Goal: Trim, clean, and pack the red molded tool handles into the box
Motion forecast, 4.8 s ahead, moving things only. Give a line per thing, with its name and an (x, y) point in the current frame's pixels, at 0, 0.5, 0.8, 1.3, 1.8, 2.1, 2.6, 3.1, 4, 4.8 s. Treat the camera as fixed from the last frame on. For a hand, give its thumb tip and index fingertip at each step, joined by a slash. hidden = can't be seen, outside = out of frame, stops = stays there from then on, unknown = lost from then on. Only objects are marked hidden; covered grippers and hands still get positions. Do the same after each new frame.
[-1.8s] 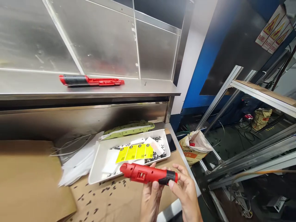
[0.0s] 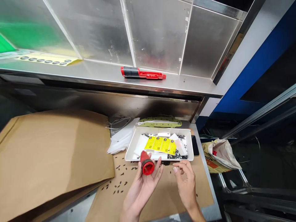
red and black tool handle: (147, 163) (152, 162) (155, 163) (151, 158) (144, 154) (140, 161) (168, 173) (172, 179) (176, 183) (178, 184)
metal nail clipper: (177, 169) (177, 169) (177, 169) (177, 169) (177, 169) (182, 174) (190, 185) (188, 210) (182, 215) (198, 214)
left hand: (141, 163)/(147, 151) (148, 162)/(153, 154) (151, 162)/(155, 154) (151, 162)/(154, 150) (148, 158)/(151, 147) (137, 161)/(142, 151) (164, 174)/(172, 169) (168, 180)/(168, 170) (173, 183)/(174, 166) (175, 184)/(177, 167)
right hand: (175, 168)/(171, 167) (158, 189)/(160, 165) (158, 191)/(158, 169) (173, 182)/(174, 178) (176, 175)/(175, 171) (184, 173)/(181, 172) (195, 186)/(189, 171) outside/(196, 212) outside/(189, 217) outside

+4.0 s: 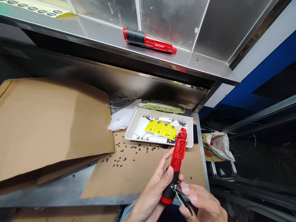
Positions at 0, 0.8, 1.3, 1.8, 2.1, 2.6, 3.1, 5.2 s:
metal nail clipper: (181, 197) (198, 198) (185, 200) (197, 201) (188, 199) (198, 200) (189, 199) (172, 163)
white cleaning sponge: (177, 128) (177, 128) (177, 128) (177, 128) (177, 128) (177, 128) (177, 128) (181, 119)
right hand: (185, 209)/(190, 199) (201, 220)/(211, 208) (190, 212)/(193, 204) (202, 219)/(205, 206) (193, 211)/(197, 204) (203, 216)/(210, 210) (193, 209)/(197, 205) (183, 130)/(182, 129)

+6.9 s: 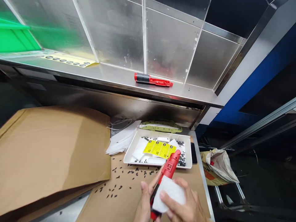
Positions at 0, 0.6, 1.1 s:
white cleaning sponge: (168, 195) (190, 156) (189, 156)
left hand: (150, 177)/(167, 168) (154, 172)/(168, 184) (156, 171)/(164, 191)
right hand: (179, 188)/(170, 175) (184, 178)/(176, 166) (184, 176)/(176, 165)

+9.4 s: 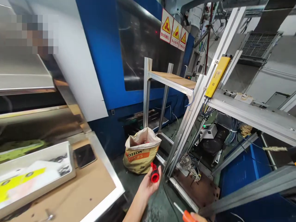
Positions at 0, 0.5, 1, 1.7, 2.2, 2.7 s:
red and black tool handle: (154, 175) (153, 187) (155, 185) (150, 190) (146, 186) (146, 181)
orange air blow gun: hidden hidden hidden (185, 206) (181, 206) (173, 209)
left hand: (155, 166)/(159, 164) (155, 186)/(155, 189) (152, 197)/(154, 182) (138, 195)/(146, 188) (145, 189)/(149, 183) (145, 190)/(146, 181)

